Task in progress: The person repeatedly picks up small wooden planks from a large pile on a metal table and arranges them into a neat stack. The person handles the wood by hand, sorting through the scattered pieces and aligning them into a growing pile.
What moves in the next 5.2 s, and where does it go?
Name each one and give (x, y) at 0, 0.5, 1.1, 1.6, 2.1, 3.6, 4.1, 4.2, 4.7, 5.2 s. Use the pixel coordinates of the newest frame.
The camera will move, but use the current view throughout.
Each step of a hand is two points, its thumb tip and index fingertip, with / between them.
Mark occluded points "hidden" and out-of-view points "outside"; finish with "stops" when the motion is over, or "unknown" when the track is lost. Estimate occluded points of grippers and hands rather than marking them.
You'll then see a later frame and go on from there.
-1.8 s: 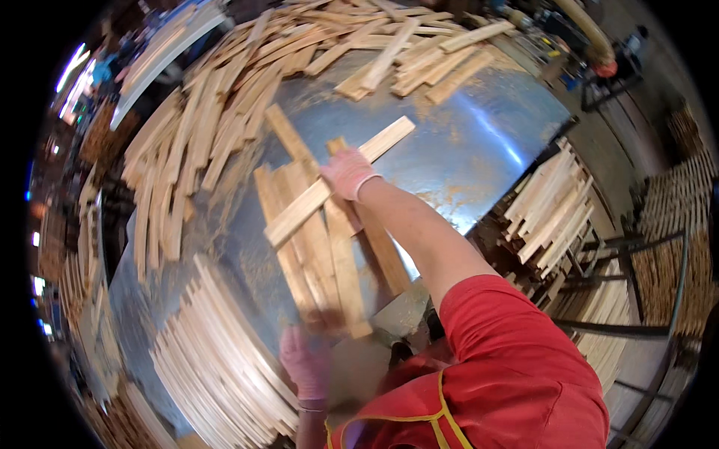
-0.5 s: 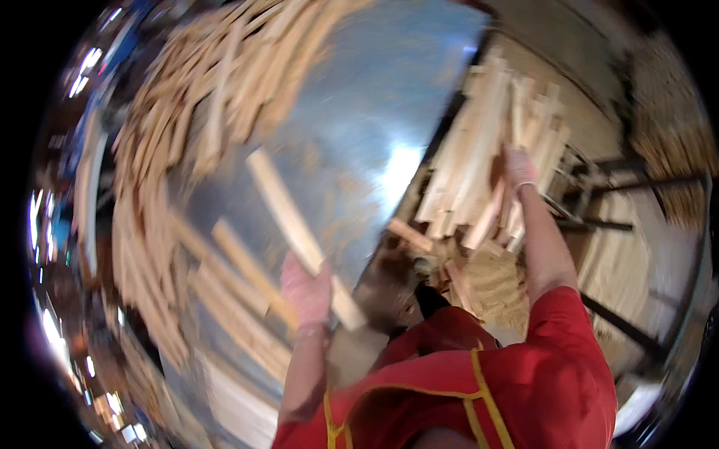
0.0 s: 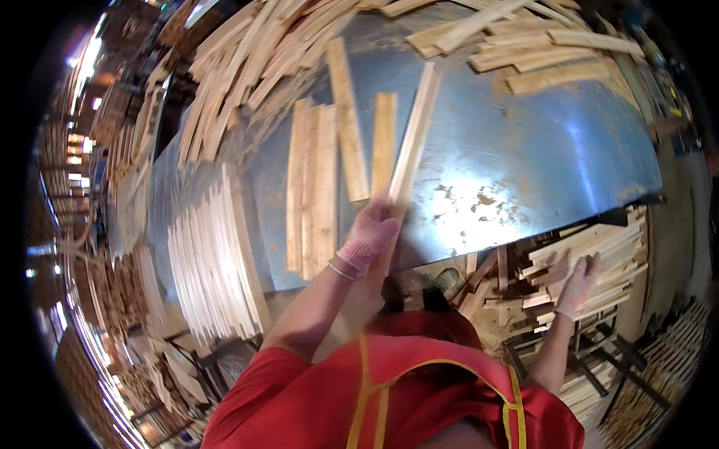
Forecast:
wooden plank: (408, 166) (252, 233) (254, 236) (254, 236) hidden hidden hidden hidden hidden hidden
pair of wooden planks: (302, 187) (302, 187) (285, 197) (256, 218) (267, 221) (245, 258) (245, 258) (245, 258) (245, 258) hidden
tan wooden plank: (326, 191) (338, 199) (320, 210) (315, 203) stops
tan wooden plank: (348, 118) (348, 118) (348, 118) (349, 113) (323, 174) (276, 268) (339, 184) (325, 196) (298, 219) (289, 218)
dark-edged wooden plank: hidden hidden hidden hidden hidden hidden (258, 257) (253, 259) (158, 271) (278, 196)
left hand: (390, 226)/(394, 194) (270, 267)/(256, 249) (305, 257)/(303, 243) (281, 280)/(267, 267) (300, 281)/(279, 266) (258, 306)/(251, 287) (272, 329)/(282, 326) (264, 328)/(272, 323) (150, 278)/(153, 270) (260, 163)/(260, 147)
right hand: (579, 256)/(595, 250) (331, 228)/(341, 194) (310, 239)/(319, 225) (347, 140)/(353, 122) (321, 197)/(335, 167) (301, 241)/(269, 213) (336, 210)/(353, 182) (318, 214)/(333, 192) (296, 247)/(303, 216) (309, 301)/(320, 240)

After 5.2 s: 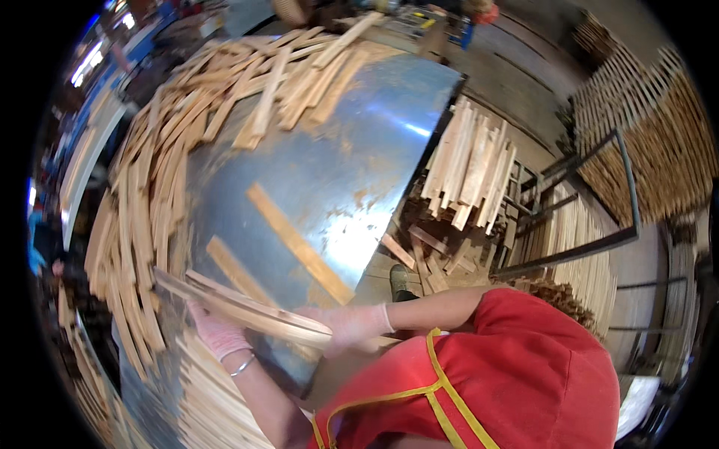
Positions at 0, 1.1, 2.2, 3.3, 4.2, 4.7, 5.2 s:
tan wooden plank: (249, 292) (255, 309) (237, 369) hidden hidden hidden hidden
pale wooden plank: (348, 38) (348, 38) (348, 38) (335, 70) (303, 184) (273, 313) (257, 359)
pale wooden plank: (270, 90) (270, 90) (270, 90) (278, 86) (288, 221) (253, 363) (254, 370)
bunch of dusty planks: (315, 85) (315, 85) (315, 85) (315, 85) (294, 168) (262, 235) (262, 235)
left hand: (205, 293)/(197, 285) (264, 310)/(251, 308) (268, 372)/(241, 368) (266, 111)/(255, 114) (308, 251)/(288, 244) (297, 378)/(282, 377) (309, 340)/(281, 337)
right hand: (323, 351)/(290, 306) (446, 161)/(451, 153) (305, 278)/(298, 262) (339, 66)/(349, 66) (325, 198)/(317, 170) (269, 320)/(263, 298) (266, 254)/(260, 241)

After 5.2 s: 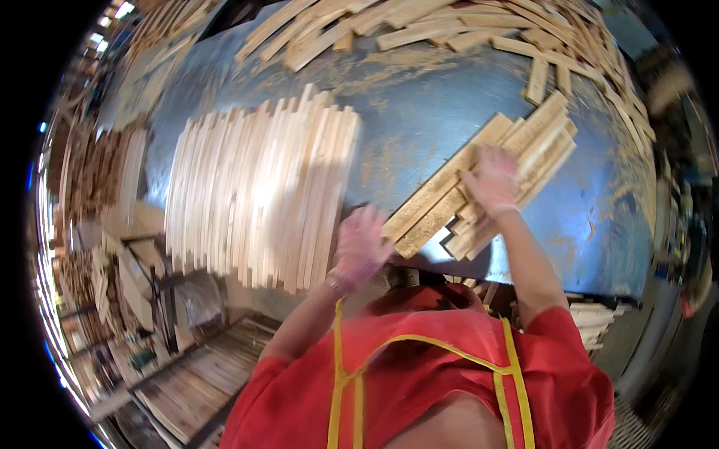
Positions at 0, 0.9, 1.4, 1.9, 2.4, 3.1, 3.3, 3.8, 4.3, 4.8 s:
wooden plank: (444, 180) (352, 205) (356, 209) hidden hidden hidden hidden hidden hidden hidden
wooden plank: (463, 191) (451, 197) (349, 212) (349, 212) hidden hidden hidden hidden hidden hidden
wooden plank: hidden (488, 182) (486, 213) (421, 197) (382, 184) hidden hidden hidden hidden hidden
wooden plank: (522, 137) (522, 137) (522, 137) (522, 137) (526, 166) (374, 178) hidden hidden hidden hidden
wooden plank: hidden hidden hidden (551, 211) (551, 211) (551, 211) (551, 218) (372, 171) hidden hidden
wooden plank: hidden hidden hidden hidden hidden (561, 198) (561, 198) (561, 198) (433, 186) (383, 178)
long wooden plank: hidden hidden hidden (292, 183) (245, 188) (242, 196) stops
left hand: (388, 242)/(379, 211) (348, 271)/(344, 255) (295, 282)/(304, 282) (281, 252)/(279, 234) (251, 260)/(233, 244) (364, 253)/(354, 221) (364, 254)/(352, 221) (369, 255)/(360, 223) (370, 248)/(363, 221) (376, 249)/(369, 216)
right hand: (468, 170)/(476, 158) (446, 222)/(463, 195) (450, 225)/(471, 201) (403, 235)/(422, 216) (504, 189)/(523, 182) (484, 221)/(496, 211) (528, 236)/(548, 229) (441, 201)/(446, 194) (425, 222)/(441, 207) (542, 266)/(555, 269)

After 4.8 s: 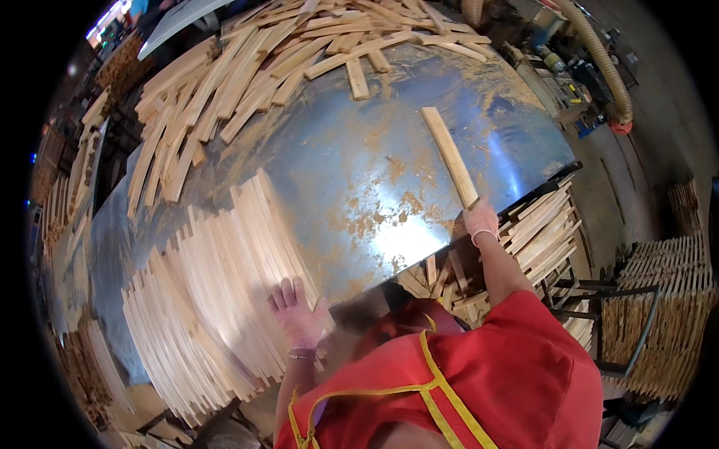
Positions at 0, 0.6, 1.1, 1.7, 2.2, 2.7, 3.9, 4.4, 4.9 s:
wooden plank: (454, 163) (429, 134) (469, 113) (509, 108) (394, 272) (367, 220) hidden hidden hidden
bundle of aligned planks: hidden hidden hidden hidden (274, 261) (274, 261) (300, 247) (230, 125) (299, 261)
left hand: (322, 300)/(296, 278) (311, 301)/(300, 288) (299, 321)/(279, 300) (298, 323)/(274, 303) (312, 310)/(287, 290) (316, 354)/(287, 347) (285, 264)/(270, 268) (213, 222)/(167, 209) (270, 324)/(262, 308)
right hand: (465, 208)/(479, 201) (445, 193)/(444, 191) (494, 158)/(490, 157) (520, 134)/(518, 132) (447, 232)/(428, 232) (437, 216)/(423, 200) (292, 230)/(304, 215) (249, 161)/(253, 115) (339, 270)/(325, 250)

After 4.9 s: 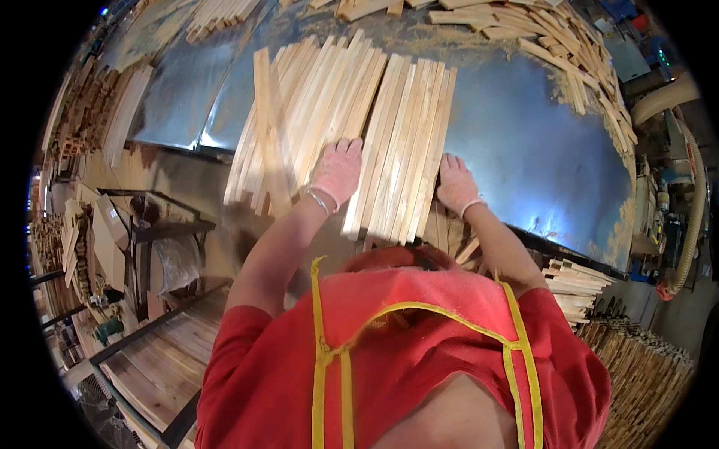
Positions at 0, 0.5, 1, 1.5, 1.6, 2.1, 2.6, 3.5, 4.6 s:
bundle of aligned planks: (404, 148) (396, 148) (299, 111) (246, 97) stops
armful of loose planks: outside outside outside outside outside (447, 4) (443, 21) (523, 136) (525, 149)
bunch of wooden planks: hidden hidden hidden outside outside outside outside outside (419, 53)
left hand: (353, 167)/(357, 150) (285, 199)/(265, 183) (235, 161)/(214, 142) (323, 46)/(319, 24) (354, 29)/(350, 10) outside outside (398, 40)/(397, 45) (416, 80)/(411, 64)
right hand: (443, 178)/(445, 155) (401, 174)/(426, 169) (297, 159)/(294, 155) (378, 39)/(380, 42) (446, 33)/(454, 35) (502, 28)/(517, 41) (527, 29)/(519, 32) (565, 143)/(578, 140) (434, 77)/(455, 67)

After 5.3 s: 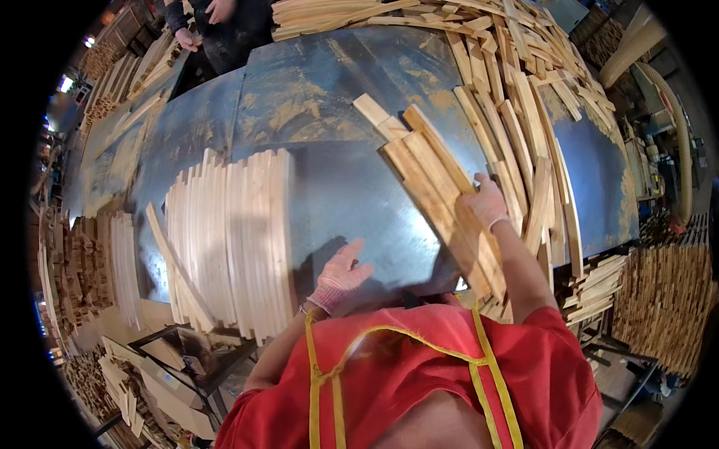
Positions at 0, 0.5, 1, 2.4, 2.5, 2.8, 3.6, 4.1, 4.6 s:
wooden plank: (449, 196) (294, 219) (291, 229) hidden hidden hidden hidden hidden hidden
wooden plank: hidden (416, 238) (403, 231) (307, 247) (307, 247) hidden hidden hidden hidden
tan wooden plank: hidden (429, 228) (429, 228) (400, 213) (394, 224) (317, 238) hidden hidden hidden
bundle of aligned planks: hidden hidden hidden (277, 244) (277, 244) (285, 251) (211, 148) (268, 242) (269, 251)
left hand: (369, 268)/(359, 245) (308, 297)/(291, 269) (334, 286)/(320, 254) (280, 277)/(257, 263) (270, 273)/(248, 262) (260, 273)/(262, 273) (182, 187)/(180, 174) (239, 267)/(232, 247) (249, 262)/(249, 242)
right hand: (469, 194)/(477, 183) (306, 261)/(312, 249) (417, 270)/(421, 246) (395, 228)/(407, 215) (385, 228)/(399, 215) (305, 252)/(319, 242) (244, 180)/(274, 126) (298, 275)/(302, 240) (438, 238)/(446, 214)

